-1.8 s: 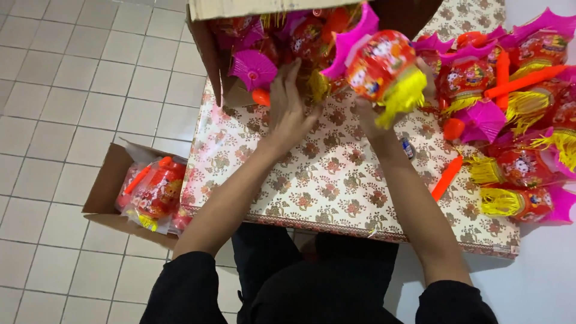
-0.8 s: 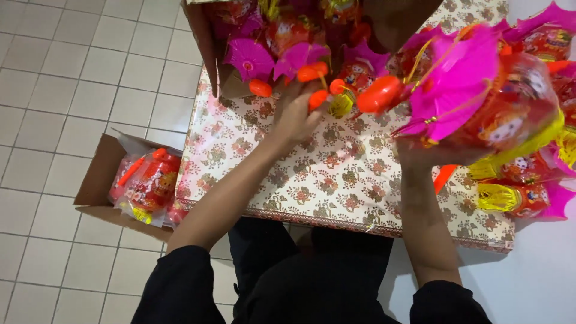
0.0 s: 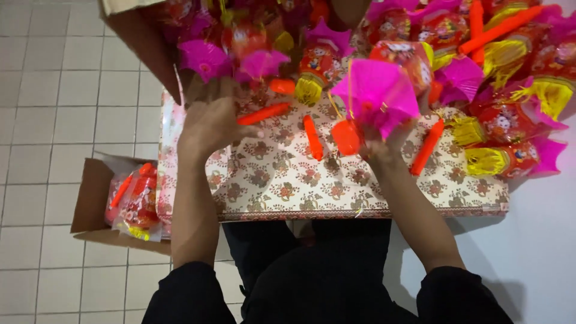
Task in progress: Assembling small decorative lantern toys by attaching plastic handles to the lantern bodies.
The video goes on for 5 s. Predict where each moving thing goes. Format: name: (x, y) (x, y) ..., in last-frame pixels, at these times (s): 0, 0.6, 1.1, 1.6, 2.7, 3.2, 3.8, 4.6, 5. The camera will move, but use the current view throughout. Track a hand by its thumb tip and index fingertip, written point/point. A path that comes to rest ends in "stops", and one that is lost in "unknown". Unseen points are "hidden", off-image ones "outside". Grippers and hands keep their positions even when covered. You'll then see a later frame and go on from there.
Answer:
red lantern with pink roof and yellow tassel: (389, 81) (390, 47) (366, 71) (370, 67) (380, 69) stops
orange plastic handle tube: (312, 137) (318, 103) (319, 119) (315, 115) (320, 122) (318, 125) (321, 121) (315, 126) (298, 106)
left hand: (268, 136)/(237, 113) (315, 121)/(313, 110) (312, 121)/(310, 114) (316, 121)/(318, 103) (314, 128)/(308, 118) (321, 137)/(310, 117) (320, 134)/(313, 118) (326, 135)/(313, 126) (292, 103)/(301, 114)
right hand: (409, 100)/(353, 93) (404, 60)/(403, 61) (376, 66)/(384, 89) (386, 60)/(394, 67) (330, 131)/(334, 112) (335, 132)/(338, 113) (337, 128)/(339, 108) (334, 116)/(336, 117) (338, 128)/(336, 131)

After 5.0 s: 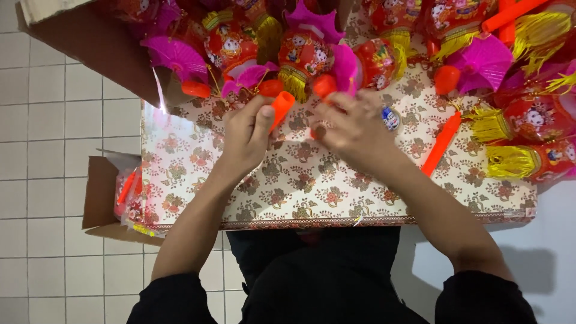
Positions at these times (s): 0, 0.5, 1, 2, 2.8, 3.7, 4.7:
orange plastic handle tube: (279, 110) (278, 106) (295, 119) (303, 135) (309, 140) (298, 122) (298, 137)
small blue battery: hidden hidden hidden (380, 119) (334, 138) (317, 119) hidden
left hand: (270, 108)/(284, 117) (275, 114)/(280, 93) (291, 121)/(301, 109) (306, 142)/(307, 126) (316, 146)/(315, 129) (301, 125)/(304, 114) (311, 139)/(311, 129)
right hand: (329, 131)/(327, 135) (355, 121)/(360, 111) (384, 115)/(382, 111) (379, 110)/(380, 101) (336, 143)/(335, 130) (337, 138)/(342, 114) (325, 139)/(327, 130)

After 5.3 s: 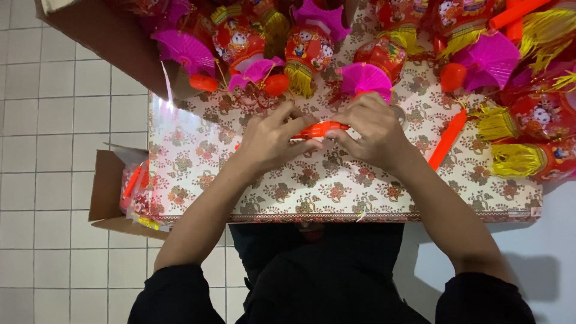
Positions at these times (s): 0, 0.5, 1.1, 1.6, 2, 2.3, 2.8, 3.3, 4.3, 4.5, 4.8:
red lantern with pink roof and yellow tassel: (378, 61) (378, 61) (378, 61) (378, 61) (378, 61) (378, 61) (378, 61) (378, 61) (349, 97) (348, 95) (351, 100)
orange plastic handle tube: (311, 131) (321, 121) (312, 120) (312, 120) (307, 120) (311, 124) (309, 122) (310, 123) (276, 76) (267, 77) (267, 77)
left hand: (318, 142)/(315, 123) (314, 132)/(321, 117) (305, 118)/(295, 118) (308, 123)/(298, 114) (312, 127)/(299, 114) (312, 132)/(298, 123) (309, 134)/(301, 117) (314, 134)/(302, 118) (260, 86)/(275, 79) stops
right hand: (328, 132)/(333, 123) (336, 125)/(337, 111) (331, 127)/(335, 116) (332, 124)/(337, 116) (330, 126)/(339, 119) (331, 127)/(340, 121) (330, 128)/(341, 122) (328, 130)/(338, 125) (350, 133)/(349, 75) (337, 134)/(354, 78) (377, 101)/(351, 69)

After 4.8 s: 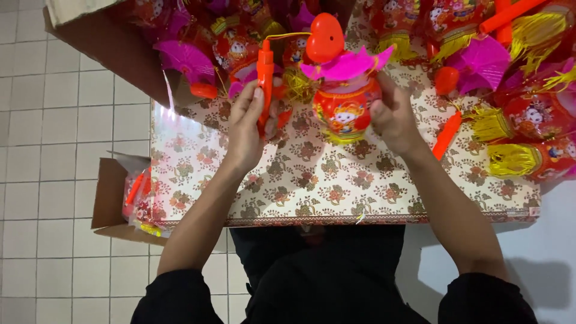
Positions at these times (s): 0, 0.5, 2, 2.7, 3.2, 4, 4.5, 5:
red lantern with pink roof and yellow tassel: (347, 103) (353, 100) (364, 82) (359, 84) stops
orange plastic handle tube: (265, 83) (271, 89) (305, 114) (316, 121) (328, 127) (319, 141) (322, 144) (322, 138)
left hand: (255, 89)/(275, 81) (258, 94)/(284, 108) (303, 120)/(301, 106) (321, 140)/(313, 121) (324, 144)/(323, 130) (325, 146)/(328, 131) (330, 153)/(332, 134) (328, 153)/(331, 127)
right hand: (372, 103)/(346, 73) (391, 93)/(364, 59) (347, 100)/(376, 50) (340, 113)/(346, 112) (326, 119)/(337, 124) (331, 120)/(323, 128) (335, 119)/(321, 124) (338, 117)/(323, 122)

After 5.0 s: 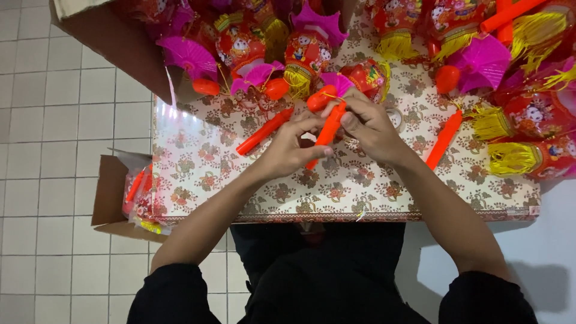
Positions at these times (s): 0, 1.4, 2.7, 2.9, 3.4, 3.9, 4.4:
orange plastic handle tube: (326, 135) (330, 142) (310, 130) (309, 129) (311, 124) (315, 120) (283, 112)
small blue battery: hidden hidden (329, 125) (329, 125) (402, 108) (389, 117) (389, 117)
left hand: (331, 150)/(335, 124) (329, 146)/(339, 135) (316, 131)/(323, 120) (317, 130)/(323, 118) (310, 126)/(319, 115) (314, 129)/(317, 119) (312, 126)/(326, 129)
right hand: (342, 113)/(327, 119) (340, 119)/(326, 122) (327, 135)/(320, 117) (332, 130)/(326, 117) (403, 107)/(402, 102) (374, 107)/(379, 117) (330, 122)/(318, 128)

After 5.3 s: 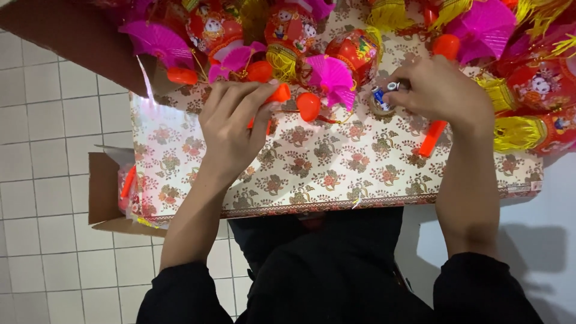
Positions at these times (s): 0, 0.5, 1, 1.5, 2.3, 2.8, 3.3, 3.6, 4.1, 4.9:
orange plastic handle tube: (275, 95) (272, 95) (235, 93) (261, 98) (285, 116) (283, 109) (282, 110) (283, 109) (282, 111) (288, 108)
small blue battery: (392, 87) (384, 99) (384, 99) hidden hidden hidden hidden hidden hidden hidden
left hand: (274, 95)/(274, 83) (273, 96)/(271, 85) (220, 103)/(240, 79) (263, 104)/(271, 87) (288, 127)/(289, 109) (287, 115)/(282, 102) (287, 125)/(275, 102) (284, 119)/(275, 108) (289, 122)/(276, 106) (286, 114)/(281, 105)
right hand: (389, 101)/(389, 92) (383, 80)/(383, 70) (283, 140)/(265, 136) (298, 123)/(295, 110) (308, 123)/(305, 104) (309, 116)/(305, 97) stops

